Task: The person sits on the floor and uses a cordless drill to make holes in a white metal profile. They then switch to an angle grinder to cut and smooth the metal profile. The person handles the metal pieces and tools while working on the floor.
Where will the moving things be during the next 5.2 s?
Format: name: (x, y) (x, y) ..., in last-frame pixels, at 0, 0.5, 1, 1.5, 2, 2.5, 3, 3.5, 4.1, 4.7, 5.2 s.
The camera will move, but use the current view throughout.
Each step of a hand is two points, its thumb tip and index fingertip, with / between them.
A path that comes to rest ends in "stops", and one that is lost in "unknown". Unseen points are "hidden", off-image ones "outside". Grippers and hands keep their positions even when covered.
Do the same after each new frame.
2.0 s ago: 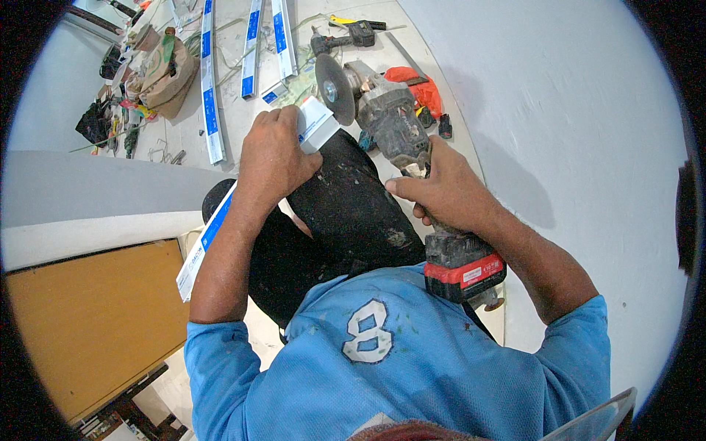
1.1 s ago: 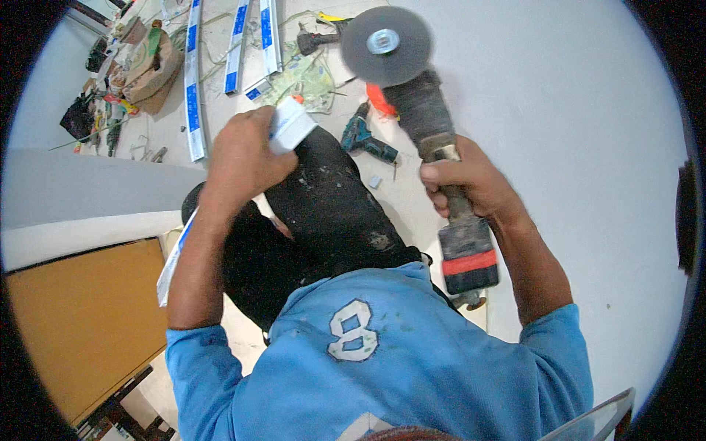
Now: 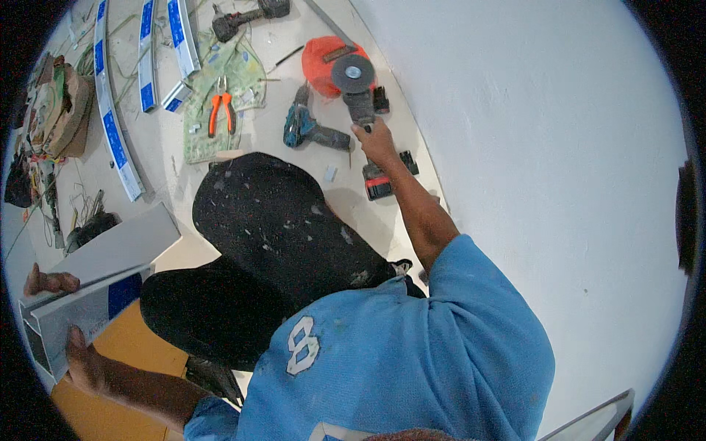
white metal profile with blue label film: (99, 305) (114, 249) (126, 230) (132, 236) (141, 257) (177, 271) (171, 280) (170, 256) (196, 296) (195, 280) (201, 258)
cordless angle grinder with red and black battery: (365, 123) (390, 161) stops
small metal angle bracket: (330, 173) (330, 173) (330, 173) (331, 170) (329, 144) (52, 281) (52, 250) (114, 255) (102, 254) (106, 192) (115, 147)
left hand: (75, 325)/(38, 267) (75, 263)/(47, 203) (89, 250)/(70, 202) (89, 219)/(85, 201) (108, 209)/(71, 200) (170, 211)/(91, 173) (174, 237)/(98, 201) (213, 194)/(107, 166) (222, 206)/(100, 172) (218, 193)/(101, 144) (207, 156)/(118, 115)
right hand: (354, 128)/(367, 123) (378, 163)/(386, 162) (377, 169)/(387, 167) (328, 178)/(329, 157) (333, 154)/(320, 127) (100, 270)/(24, 242) (70, 259)/(65, 183) (164, 247)/(125, 175) (110, 267)/(110, 158) (103, 186)/(122, 133) (121, 138)/(143, 98)

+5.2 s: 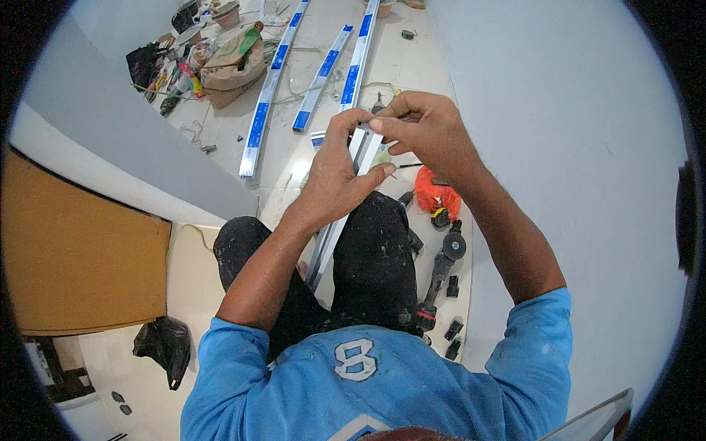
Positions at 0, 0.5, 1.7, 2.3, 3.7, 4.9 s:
white metal profile with blue label film: (338, 215) (328, 206) (329, 206) (293, 186) (303, 216) (298, 241)
teal cordless drill: (408, 218) (408, 218) (408, 218) (408, 218) (408, 182) (355, 271)
small metal angle bracket: (364, 127) (342, 119) hidden hidden hidden hidden
left hand: (390, 170)/(367, 117) (360, 143)/(339, 115) (350, 146)/(331, 121) (290, 129)/(264, 112) (311, 144)/(281, 122) (314, 161)/(273, 134)
right hand: (373, 127)/(381, 122) (344, 112)/(346, 118) (356, 132)/(346, 124) (418, 203)/(420, 205) (404, 210)/(417, 184) (360, 305)/(373, 275)

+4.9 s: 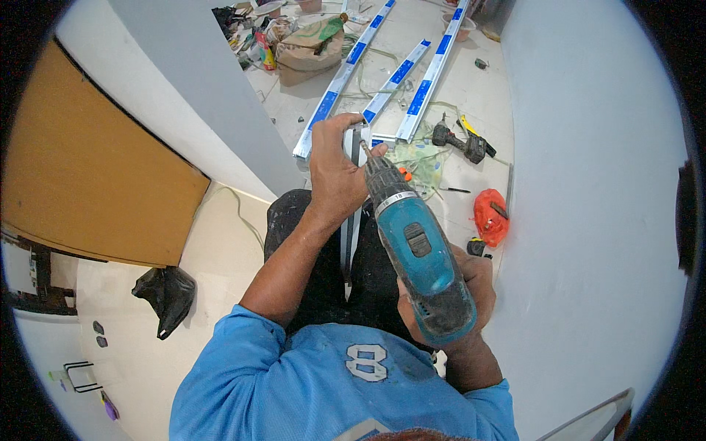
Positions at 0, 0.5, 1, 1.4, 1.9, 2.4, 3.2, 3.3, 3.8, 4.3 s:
white metal profile with blue label film: (351, 218) (352, 218) (353, 222) (351, 224) (358, 220) (372, 169) (353, 196) (347, 187) (336, 180) (323, 169)
teal cordless drill: (415, 245) (408, 241) (395, 276) (387, 277) (386, 276) (363, 274) (467, 224) (455, 232) (436, 264) (429, 229)
small metal angle bracket: hidden hidden hidden hidden hidden (381, 136) (354, 122) (341, 119) hidden hidden
left hand: (385, 151)/(356, 116) (385, 153)/(357, 118) (384, 168)/(359, 138) (384, 171)/(361, 142) (392, 174)/(370, 145) (387, 158)/(375, 123) (360, 154)/(355, 106) (354, 154)/(345, 97) (321, 122)/(333, 71) (305, 69)/(324, 40)
right hand: (396, 288)/(420, 260) (388, 288)/(423, 251) (380, 300)/(422, 228) (373, 302)/(410, 232) (388, 304)/(420, 230) (398, 293)/(407, 250) (454, 245)/(486, 216) (448, 247)/(472, 224) (432, 271)/(443, 260) (434, 249)/(444, 240)

